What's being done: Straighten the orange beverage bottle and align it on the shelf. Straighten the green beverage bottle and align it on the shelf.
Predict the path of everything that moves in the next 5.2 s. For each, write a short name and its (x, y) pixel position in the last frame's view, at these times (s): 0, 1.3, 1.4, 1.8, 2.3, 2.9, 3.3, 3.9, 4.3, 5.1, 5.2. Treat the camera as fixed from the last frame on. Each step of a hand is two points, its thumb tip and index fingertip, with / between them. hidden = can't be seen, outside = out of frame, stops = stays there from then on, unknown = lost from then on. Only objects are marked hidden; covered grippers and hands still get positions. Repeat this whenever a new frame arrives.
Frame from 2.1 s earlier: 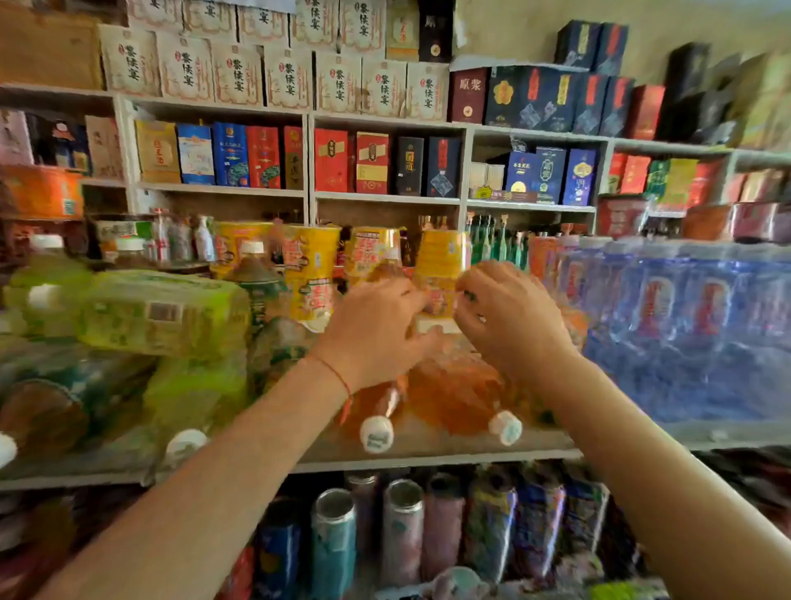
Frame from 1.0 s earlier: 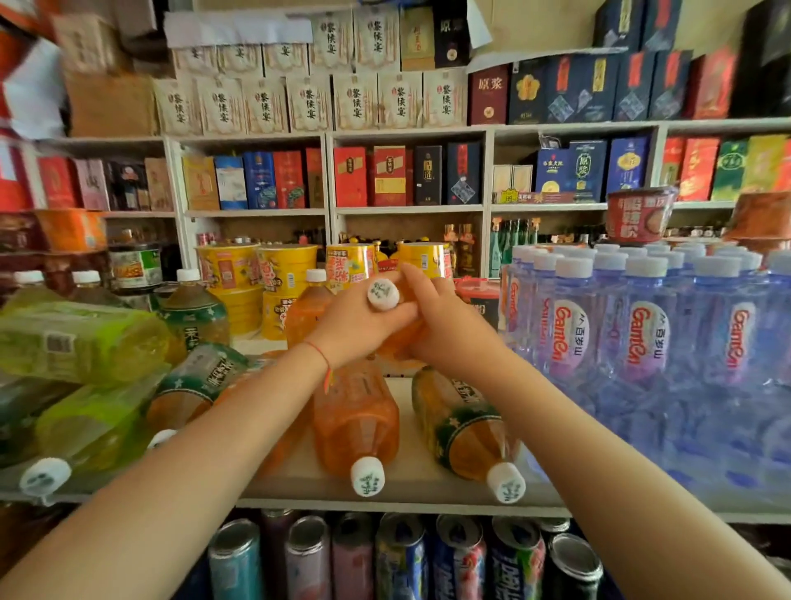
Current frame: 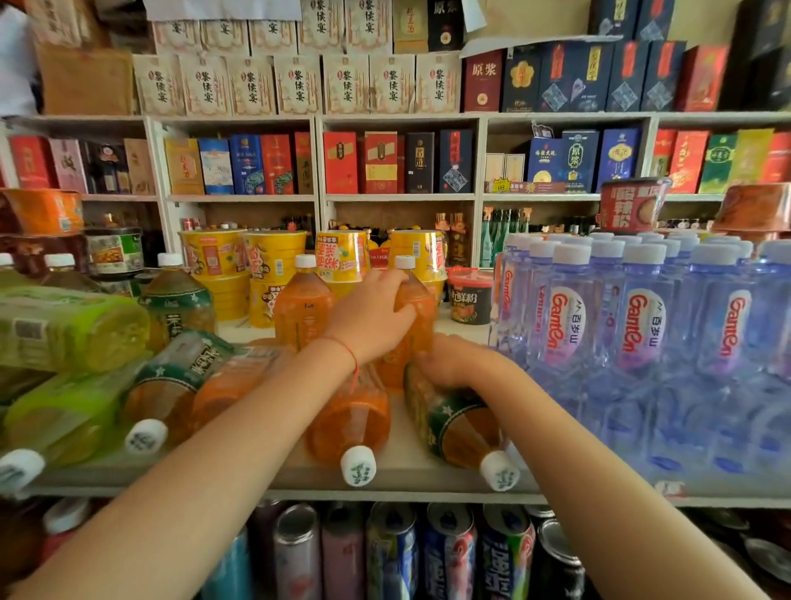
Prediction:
orange drink bottle: (409, 327) (399, 306) stops
dark green label tea bottle: (455, 418) (443, 352) (447, 351) (468, 356) stops
orange drink bottle: (350, 418) (350, 418) (350, 418) (325, 420) (338, 371) (377, 358) (388, 348) stops
orange drink bottle: (235, 384) (235, 384) (235, 384) (235, 384) (240, 420) (246, 417) (248, 414) (251, 375) (281, 374) (274, 350) (274, 350)
dark green label tea bottle: (177, 381) (177, 381) (177, 381) (177, 381) (177, 381) (177, 381) (177, 381) (177, 381) (177, 381) (140, 389) (137, 389)
light green tea bottle: (68, 330) (68, 330) (68, 330) (68, 330) (68, 330) (68, 330) (68, 330) (68, 330) (68, 330) (44, 326) (44, 325)
left hand: (410, 301)/(409, 277) (426, 301)/(433, 302) (400, 317)/(406, 326) (338, 362)/(355, 360) (282, 341)/(303, 346) (282, 339)/(303, 352) (255, 346)/(261, 325) (240, 318)/(270, 310) (276, 316)/(289, 309) (114, 341)/(109, 297) (114, 343)/(107, 299)
right hand: (410, 353)/(418, 349) (409, 350)/(476, 292) (419, 347)/(486, 289) (315, 515)/(324, 368) (300, 325)/(348, 334) (368, 276)/(376, 302) (253, 429)/(246, 358) (218, 306)/(256, 326) (279, 262)/(304, 260) (100, 470)/(133, 359) (107, 455)/(132, 353)

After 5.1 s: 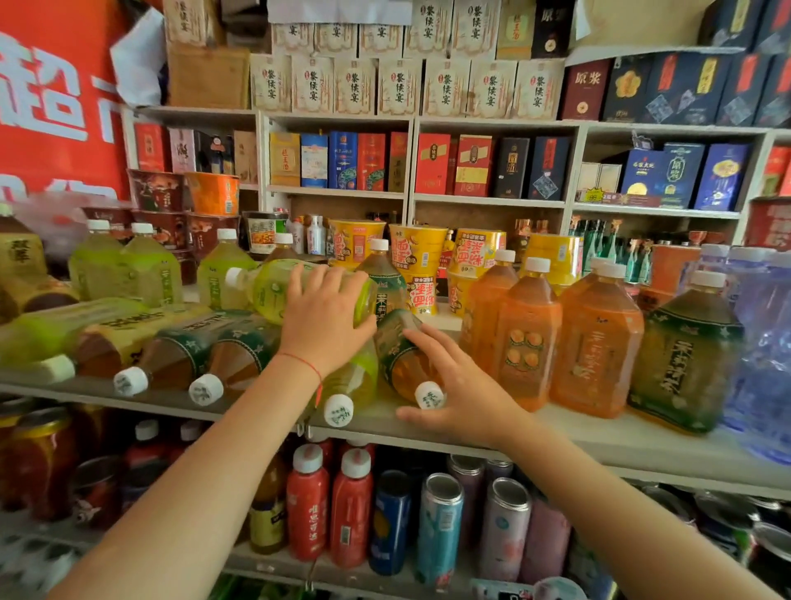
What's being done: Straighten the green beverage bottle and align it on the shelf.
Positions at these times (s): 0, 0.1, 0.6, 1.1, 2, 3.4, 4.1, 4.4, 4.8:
dark green label tea bottle: (405, 354) (407, 353) (416, 333) (405, 330) (344, 277) stops
light green tea bottle: (297, 293) (297, 293) (295, 292) (289, 292) (296, 292) (443, 340) (456, 343) stops
light green tea bottle: (349, 377) (349, 377) (349, 377) (349, 377) (349, 377) (352, 377) (341, 351) (359, 328) (369, 331)
left hand: (376, 311)/(363, 273) (375, 313)/(362, 275) (376, 313)/(362, 277) (373, 313)/(357, 279) (328, 274)/(338, 265) (377, 338)/(379, 328) (309, 305)/(333, 307) (302, 245)/(344, 265) (303, 256)/(341, 272)
right hand: (394, 418)/(404, 327) (393, 406)/(403, 322) (415, 324)/(437, 302) (374, 268)/(403, 270) (344, 260)/(353, 244) (416, 338)/(485, 303) (314, 365)/(338, 310) (354, 272)/(375, 257) (362, 282)/(373, 239)

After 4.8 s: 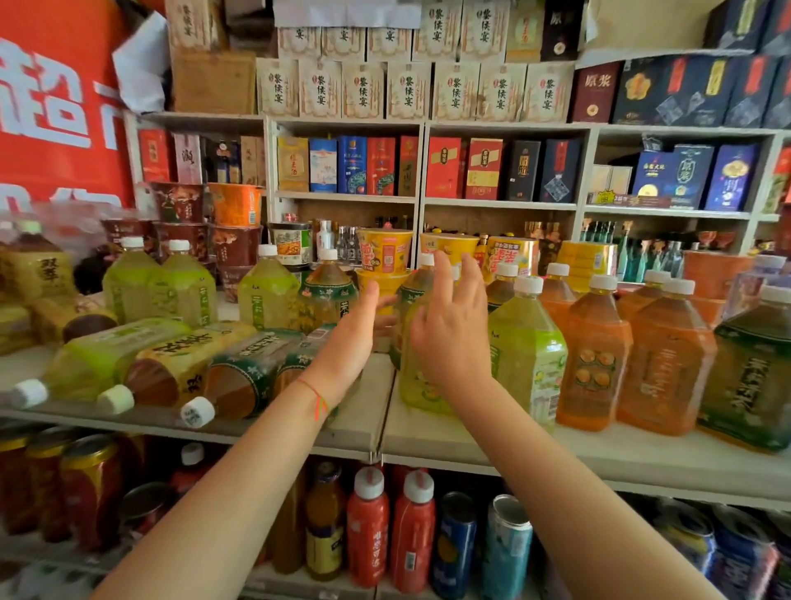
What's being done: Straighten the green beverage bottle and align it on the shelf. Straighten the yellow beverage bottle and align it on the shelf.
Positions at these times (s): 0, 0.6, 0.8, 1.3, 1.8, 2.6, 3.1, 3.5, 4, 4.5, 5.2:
dark green label tea bottle: (304, 365) (287, 369) (280, 347) (349, 329) (360, 321) stops
dark green label tea bottle: (247, 371) (234, 385) (232, 387) (251, 381) (260, 375) (294, 338) (311, 332) stops
yellow label tea bottle: (179, 362) (179, 362) (179, 362) (179, 362) (179, 362) (179, 362) (204, 370) (183, 364) (161, 321) (208, 313) (204, 301)
light green tea bottle: (105, 359) (105, 359) (105, 359) (105, 359) (105, 359) (105, 359) (105, 359) (105, 370) (119, 371) (119, 365) (108, 364)
left hand: (376, 282)/(406, 295) (269, 347)/(282, 341) (268, 345)/(277, 348) (280, 355)/(292, 339) (250, 340)/(250, 338) (280, 334)/(274, 280) (208, 321)/(224, 317) (140, 337)/(165, 332) (141, 336)/(166, 331) (131, 332)/(156, 323) (92, 323)/(116, 329)
right hand: (430, 305)/(438, 261) (241, 417)/(276, 350) (235, 345)/(289, 320) (320, 304)/(377, 266) (238, 418)/(266, 337) (288, 325)/(318, 284) (214, 368)/(224, 331) (102, 416)/(153, 337) (106, 268)/(177, 282) (194, 241)/(216, 262) (48, 413)/(106, 326)

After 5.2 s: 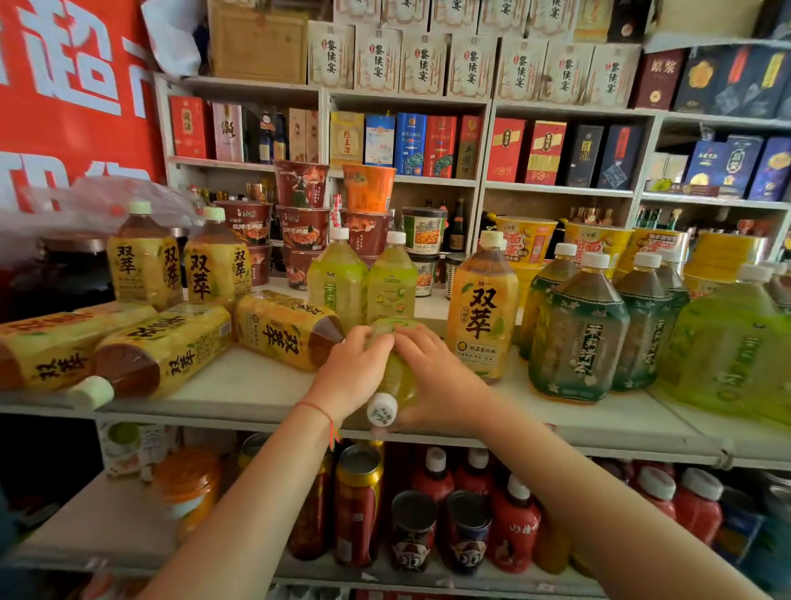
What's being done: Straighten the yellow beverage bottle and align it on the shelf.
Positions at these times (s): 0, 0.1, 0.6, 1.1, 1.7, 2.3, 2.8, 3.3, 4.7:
light green tea bottle: (391, 371) (393, 362) (423, 338) (438, 323) stops
yellow label tea bottle: (288, 330) (288, 330) (288, 330) (275, 320) (318, 298) (353, 320) (361, 311) stops
yellow label tea bottle: (161, 350) (161, 350) (161, 350) (161, 350) (161, 350) (161, 350) (180, 363) (194, 352) (228, 295)
left hand: (388, 328)/(383, 331) (377, 319)/(385, 319) (443, 343)/(399, 271) (335, 332)/(345, 320) (309, 334)/(276, 259) (313, 307)/(331, 293) (170, 316)/(188, 298) (166, 302)/(178, 314) (51, 298)/(78, 302)
right hand: (372, 428)/(382, 330) (364, 412)/(376, 325) (403, 276)/(435, 242) (359, 330)/(349, 323) (297, 282)/(319, 271) (325, 261)/(372, 215) (173, 395)/(182, 305) (176, 398)/(197, 316) (54, 388)/(73, 299)

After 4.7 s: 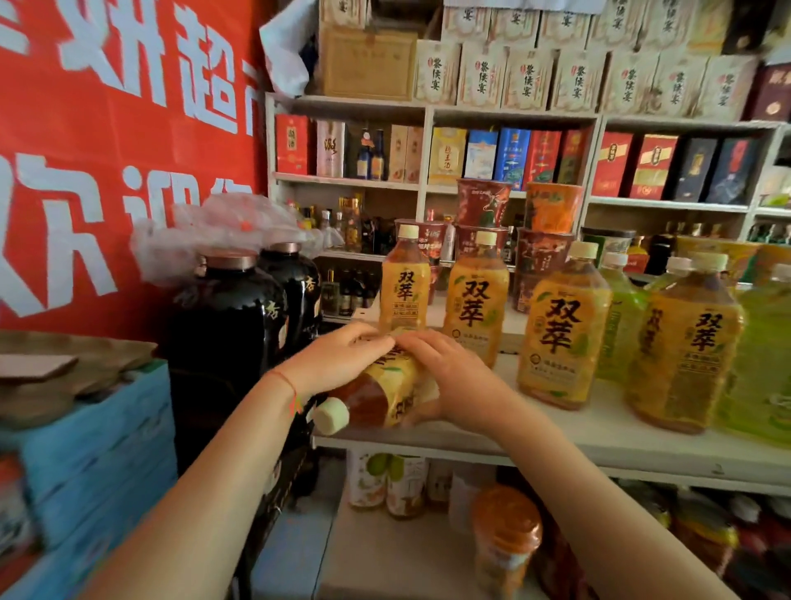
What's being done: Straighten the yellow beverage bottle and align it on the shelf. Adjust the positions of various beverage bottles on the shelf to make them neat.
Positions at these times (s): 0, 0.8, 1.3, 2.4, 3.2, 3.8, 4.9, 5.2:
yellow label tea bottle: outside outside outside outside outside outside (577, 341) (557, 348)
light green tea bottle: (760, 359) (760, 359) (760, 359) (760, 359) (730, 353) (729, 351) (756, 345) (700, 346)
yellow label tea bottle: (686, 346) (686, 346) (686, 346) (564, 327) (588, 320) stops
yellow label tea bottle: (565, 329) (565, 329) (537, 325) (495, 311) stops
yellow label tea bottle: (381, 386) (416, 319) stops
left hand: (398, 330)/(393, 332) (460, 332)/(393, 269) (441, 321)/(380, 275) (522, 314)/(511, 280) (787, 343)/(707, 286) (772, 342)/(686, 287) (607, 307)/(565, 271) (690, 313)/(680, 271)
right hand: (398, 425)/(391, 329) (454, 327)/(453, 311) (516, 289)/(574, 302) (571, 305)/(588, 302) outside outside (648, 279)/(617, 297) (656, 326)/(677, 297)

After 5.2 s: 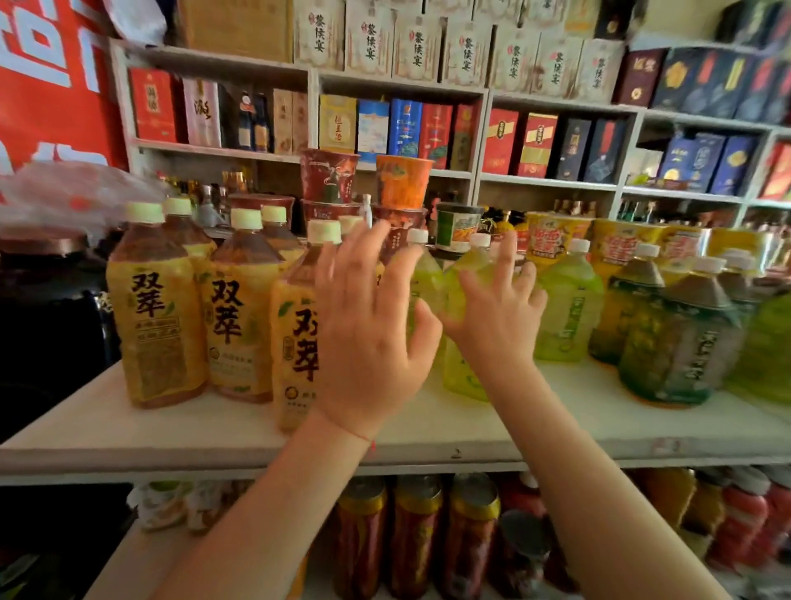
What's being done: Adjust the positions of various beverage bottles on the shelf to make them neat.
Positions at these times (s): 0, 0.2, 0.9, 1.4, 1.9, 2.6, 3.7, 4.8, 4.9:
light green tea bottle: (769, 346) (769, 346) (769, 346) (769, 346) (769, 346) (769, 346) (744, 351) (746, 338) (755, 337)
dark green label tea bottle: (680, 336) (680, 336) (680, 336) (680, 336) (680, 336) (680, 336) (698, 335) outside outside
light green tea bottle: (476, 324) (511, 334) (589, 326) (587, 323) (550, 326) stops
light green tea bottle: (423, 278) (423, 278) (406, 298) (425, 315) (469, 328) (450, 320) (421, 332) stops
left hand: (416, 294)/(405, 248) (473, 298)/(459, 257) (450, 289)/(426, 248) (476, 305)/(455, 256) (545, 299)/(510, 283) (594, 300)/(532, 267) (732, 306)/(661, 286) outside outside
right hand: (441, 306)/(465, 275) (470, 308)/(486, 278) (551, 310)/(563, 278) (555, 308)/(575, 265) (549, 304)/(545, 262) (552, 249)/(553, 260) outside outside outside

